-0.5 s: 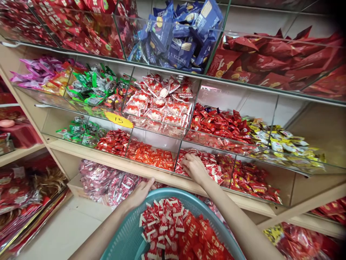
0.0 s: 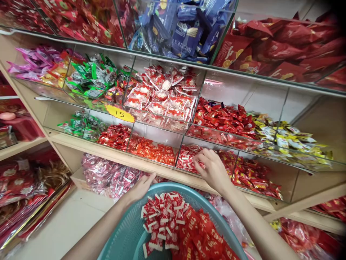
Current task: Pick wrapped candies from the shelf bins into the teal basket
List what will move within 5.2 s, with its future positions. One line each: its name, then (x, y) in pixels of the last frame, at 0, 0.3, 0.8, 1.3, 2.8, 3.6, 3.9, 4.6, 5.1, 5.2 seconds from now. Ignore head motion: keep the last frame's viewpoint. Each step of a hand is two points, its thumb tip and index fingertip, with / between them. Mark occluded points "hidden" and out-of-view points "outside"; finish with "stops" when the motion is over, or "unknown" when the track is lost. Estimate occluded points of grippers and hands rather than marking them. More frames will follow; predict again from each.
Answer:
teal plastic basket: (170, 230) (170, 231) (167, 231) (168, 229) (170, 220) (170, 224) (172, 228) (169, 228) (169, 224) (170, 223)
red and white wrapped candy: (199, 165) (172, 190) (165, 195) (162, 196) hidden hidden hidden hidden hidden hidden
red and white wrapped candy: hidden hidden hidden hidden hidden hidden (196, 179) (172, 188) hidden hidden
right hand: (195, 161)/(194, 162) (179, 186)/(179, 190) (169, 190)/(169, 195) (167, 189)/(165, 192) (189, 152)/(187, 152) (199, 151)/(197, 150) (207, 183)/(204, 183) (178, 187)/(177, 190) (177, 185)/(176, 185) (183, 179)/(181, 179)

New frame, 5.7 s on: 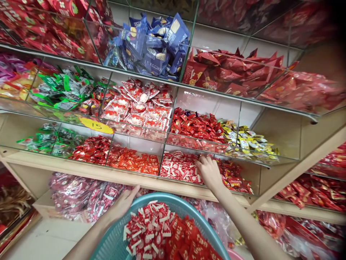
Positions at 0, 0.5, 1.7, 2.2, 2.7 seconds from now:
teal plastic basket: (159, 235) (159, 236) (159, 238) (160, 239) (163, 227)
right hand: (200, 165)/(197, 165) (197, 165)/(196, 167) (170, 218)/(169, 225) (155, 218)/(155, 225) (153, 209)/(152, 212)

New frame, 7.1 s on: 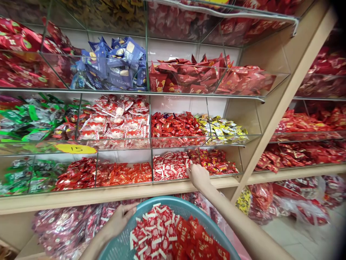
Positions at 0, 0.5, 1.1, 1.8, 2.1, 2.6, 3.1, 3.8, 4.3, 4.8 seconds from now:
teal plastic basket: (168, 236) (167, 242) (166, 245) (160, 245) (161, 244) (164, 240) (166, 233) (168, 232) (167, 238) (165, 238)
red and white wrapped candy: (189, 165) (188, 164) (166, 195) (159, 221) hidden hidden hidden hidden hidden hidden
left hand: (142, 209)/(145, 206) (142, 207)/(146, 205) (141, 207)/(145, 205) (140, 208)/(145, 205) (141, 208)/(145, 205) (141, 208)/(146, 209) (148, 201)/(139, 213) (150, 199)/(139, 208) (151, 200)/(139, 209) unknown
right hand: (189, 168)/(191, 172) (189, 167)/(190, 170) (175, 193)/(177, 202) (164, 220)/(166, 228) (164, 217)/(166, 219) (197, 208)/(193, 206) (194, 207)/(189, 205) (192, 164)/(193, 167) (192, 163)/(193, 166) (156, 195)/(160, 199)

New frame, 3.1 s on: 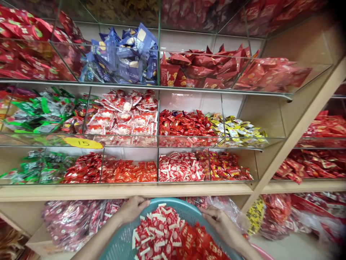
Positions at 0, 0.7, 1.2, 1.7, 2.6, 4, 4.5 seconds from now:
red and white wrapped candy: hidden hidden hidden (157, 202) (157, 201) (161, 200) (150, 214)
right hand: (201, 212)/(196, 210) (200, 166)/(201, 169) (201, 165)/(202, 168) (161, 197)/(165, 201) (162, 201)/(165, 203) (166, 197)/(168, 202) (154, 212)/(153, 220)

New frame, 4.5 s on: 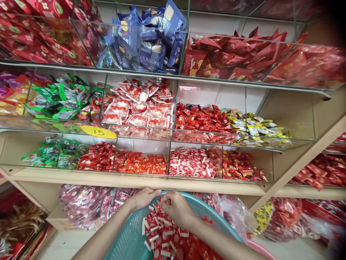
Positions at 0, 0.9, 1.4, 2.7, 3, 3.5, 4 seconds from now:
red and white wrapped candy: hidden hidden hidden (187, 186) (170, 199) (160, 203) hidden
left hand: (163, 190)/(152, 199) (163, 191)/(160, 205) (163, 190)/(159, 204) (164, 191)/(155, 203) (164, 190)/(156, 204) stops
right hand: (163, 203)/(162, 211) (178, 165)/(179, 166) (173, 166)/(175, 161) (192, 182)/(190, 188) (171, 194)/(171, 202) (165, 199)/(164, 205) (174, 186)/(177, 191)

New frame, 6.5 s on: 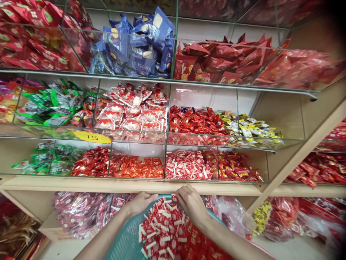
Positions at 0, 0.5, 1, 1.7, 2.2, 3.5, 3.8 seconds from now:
red and white wrapped candy: (175, 198) (178, 211) (175, 211) hidden hidden hidden hidden
left hand: (160, 195)/(161, 207) (160, 195)/(154, 209) (160, 195)/(153, 209) (161, 195)/(156, 210) (160, 195)/(149, 205) (160, 194)/(152, 208) (160, 195)/(152, 208)
right hand: (179, 193)/(177, 198) (186, 215)/(181, 219) (180, 211)/(179, 215) (197, 168)/(198, 170) (196, 164)/(197, 168) (171, 197)/(170, 202) (169, 198)/(169, 202)

